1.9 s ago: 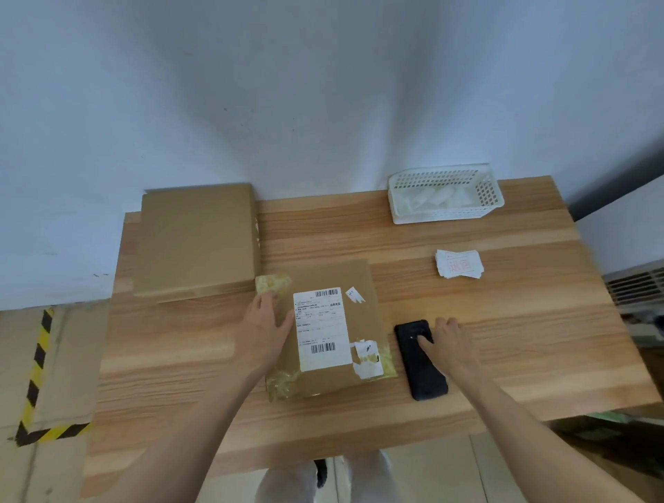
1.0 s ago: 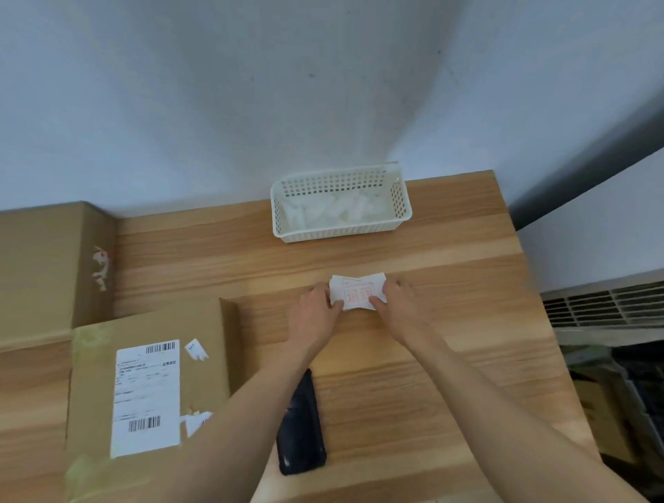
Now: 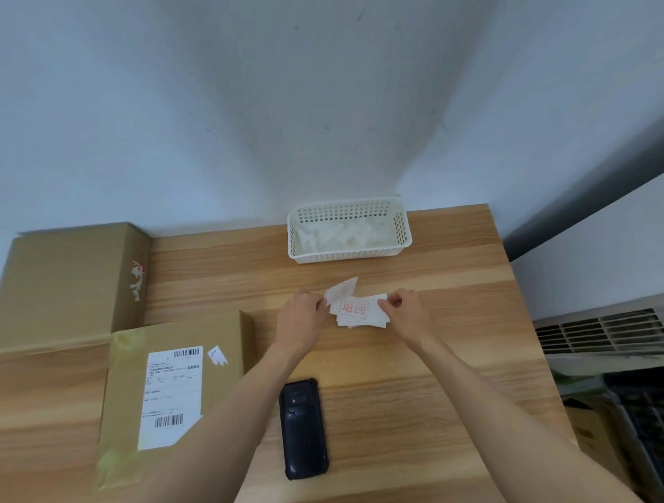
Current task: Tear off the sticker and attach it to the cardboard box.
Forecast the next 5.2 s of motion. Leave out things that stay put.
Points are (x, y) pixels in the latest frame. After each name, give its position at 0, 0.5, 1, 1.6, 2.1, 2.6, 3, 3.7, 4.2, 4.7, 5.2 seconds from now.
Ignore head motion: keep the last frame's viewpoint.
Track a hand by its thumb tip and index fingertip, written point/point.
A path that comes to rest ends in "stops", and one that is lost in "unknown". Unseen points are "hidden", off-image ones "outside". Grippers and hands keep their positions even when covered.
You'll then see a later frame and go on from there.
white sticker with red stamp: (341, 291) (357, 259) (355, 230) (361, 221) (380, 238) (374, 257) (373, 263) (369, 267) (374, 277) (345, 302) (347, 307)
left hand: (320, 301)/(317, 321) (323, 261)/(331, 279) (328, 228)/(323, 225) (383, 250)/(379, 245) (371, 253)/(369, 249) (370, 256)/(369, 255) (368, 260)/(374, 266) (373, 267)/(370, 270) (375, 276)/(373, 276) (370, 291)/(371, 292) (372, 297)/(372, 300)
right hand: (381, 300)/(386, 305) (392, 274)/(388, 276) (402, 250)/(389, 255) (393, 244)/(379, 248) (391, 254)/(375, 256) (383, 256)/(370, 261) (381, 260)/(369, 269) (380, 263)/(367, 274) (385, 269)/(371, 285) (377, 290)/(366, 301) (382, 290)/(372, 303)

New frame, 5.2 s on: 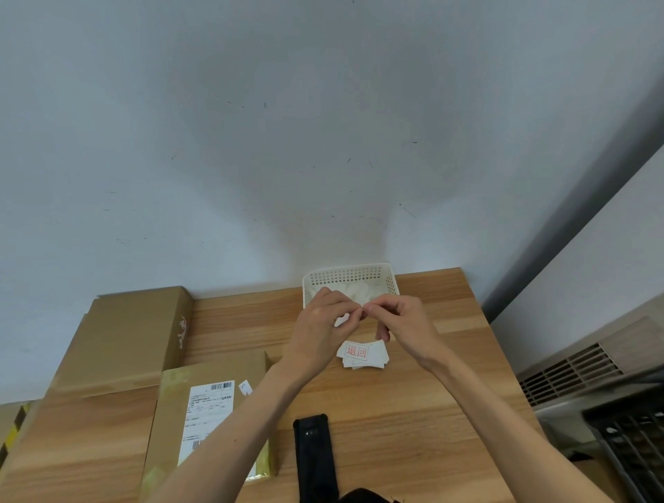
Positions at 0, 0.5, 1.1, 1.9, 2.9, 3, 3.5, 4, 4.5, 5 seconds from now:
white sticker with red stamp: (345, 317) (359, 303) (358, 312) (357, 310) (357, 312) (356, 311) (353, 311) (354, 311) (380, 320) (377, 323)
left hand: (360, 309)/(362, 315) (351, 302)/(351, 296) (334, 304)/(339, 305) (335, 302)/(339, 301) (335, 303)/(339, 303) (335, 304)/(339, 303) (333, 303)/(337, 303) (334, 304)/(338, 304) (362, 316)/(362, 315) (374, 323)/(372, 322)
right hand: (367, 307)/(361, 315) (375, 310)/(370, 317) (394, 312)/(386, 316) (392, 322)/(387, 326) (394, 324)/(385, 327) (395, 324)/(385, 327) (392, 322)/(385, 328) (392, 322)/(384, 327) (388, 319)/(382, 325) (381, 322)/(376, 329)

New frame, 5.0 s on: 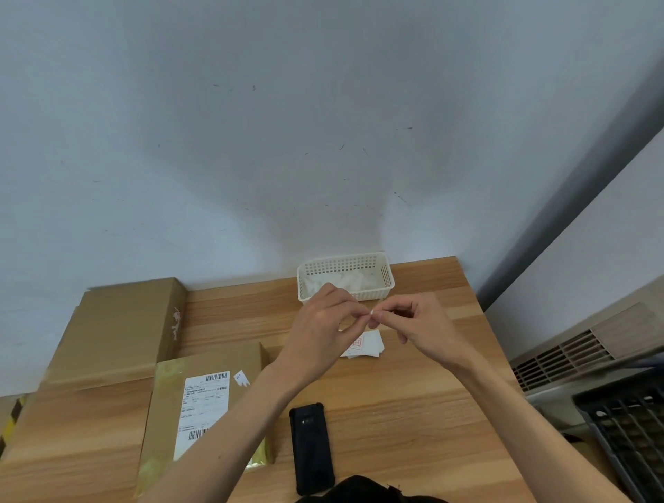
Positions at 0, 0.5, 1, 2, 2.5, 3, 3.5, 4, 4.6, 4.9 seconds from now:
white sticker with red stamp: (371, 313) (371, 318) (367, 317) (370, 311) (369, 309) (358, 313) (303, 293) (296, 311) stops
translucent sticker backing paper: hidden hidden hidden hidden hidden (366, 323) (372, 302) (350, 270) (342, 272) (345, 266)
left hand: (368, 313)/(367, 312) (369, 317)/(369, 316) (364, 313)/(367, 318) (365, 318)/(370, 320) (365, 319)/(371, 324) (344, 313)/(348, 317) (279, 294)/(282, 295) (288, 315)/(297, 314) (291, 315)/(297, 314) (289, 317)/(295, 319)
right hand: (375, 312)/(370, 319) (372, 318)/(366, 325) (370, 316)/(365, 325) (371, 319)/(367, 329) (366, 318)/(365, 326) (371, 319)/(369, 326) (392, 311)/(390, 318) (362, 269)/(359, 275) (350, 263)/(354, 269) (297, 295)/(303, 307)

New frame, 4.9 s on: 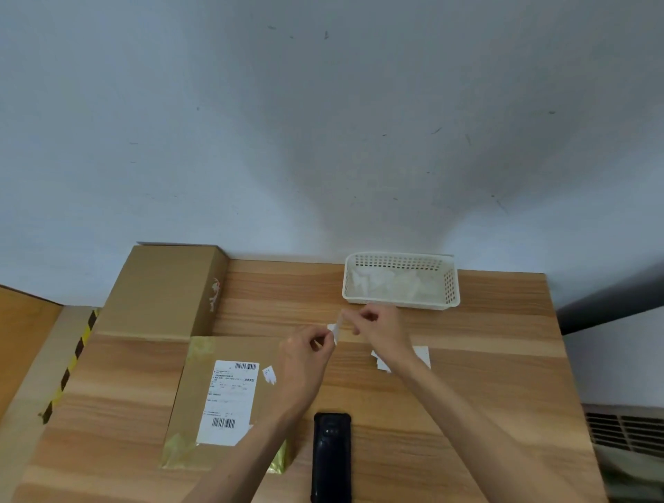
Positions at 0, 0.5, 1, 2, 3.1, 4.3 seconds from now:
white sticker with red stamp: (335, 329) (269, 353) (218, 371) (211, 458) (211, 459) (218, 455)
left hand: (329, 334)/(335, 339) (281, 367)/(286, 374) (199, 376)/(202, 381) (186, 460)/(180, 472) (202, 454)/(178, 458) (183, 437)/(188, 423)
right hand: (342, 311)/(346, 325) (291, 354)/(285, 360) (240, 371)/(232, 379) (237, 456)/(236, 470) (226, 455)/(254, 462) (260, 437)/(281, 425)

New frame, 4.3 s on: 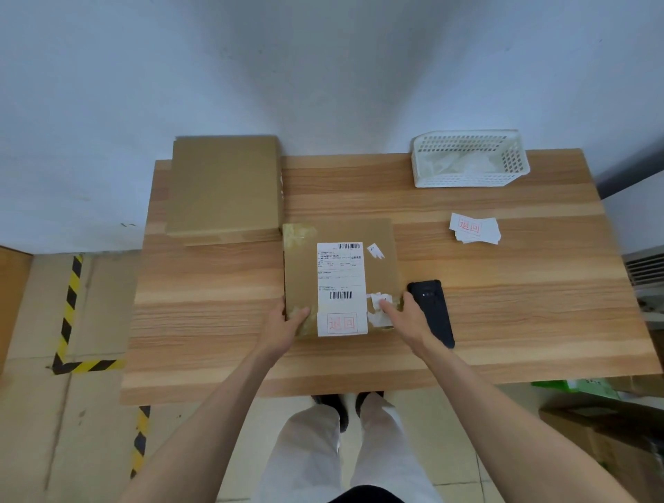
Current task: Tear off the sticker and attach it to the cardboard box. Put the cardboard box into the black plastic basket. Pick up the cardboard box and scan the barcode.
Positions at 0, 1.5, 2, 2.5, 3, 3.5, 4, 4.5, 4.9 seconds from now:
cardboard box with yellow tape and shipping label: (341, 278) hidden outside outside outside outside outside stops
white sticker with red stamp: (341, 323) outside outside outside outside outside outside outside hidden
left hand: (306, 312)/(301, 303) outside outside outside outside outside outside outside outside/(648, 194)

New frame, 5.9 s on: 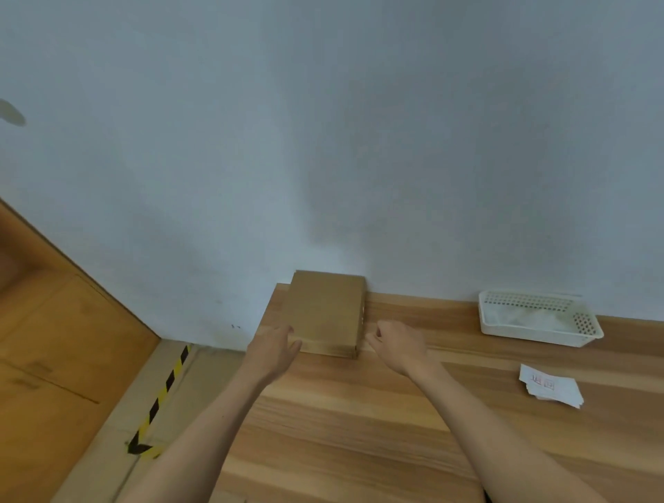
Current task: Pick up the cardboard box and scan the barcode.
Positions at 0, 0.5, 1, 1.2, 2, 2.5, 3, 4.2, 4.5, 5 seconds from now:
plain cardboard box with shipping label: (324, 311) (324, 311) (324, 310) (324, 310) (374, 334) (379, 354) (387, 350) (391, 402) stops
left hand: (299, 337)/(291, 329) (279, 339)/(272, 333) (288, 325)/(282, 325) (286, 328)/(284, 325) (335, 348)/(331, 332) (345, 343)/(342, 340) (349, 360)/(345, 342) (358, 397)/(351, 372) stops
right hand: (369, 331)/(378, 340) (350, 334)/(361, 342) (344, 329)/(359, 336) (345, 332)/(356, 333) (399, 350)/(414, 340) (419, 343)/(423, 350) (417, 382)/(435, 344) (473, 456)/(518, 474) (471, 450)/(524, 472) (483, 440)/(520, 467)

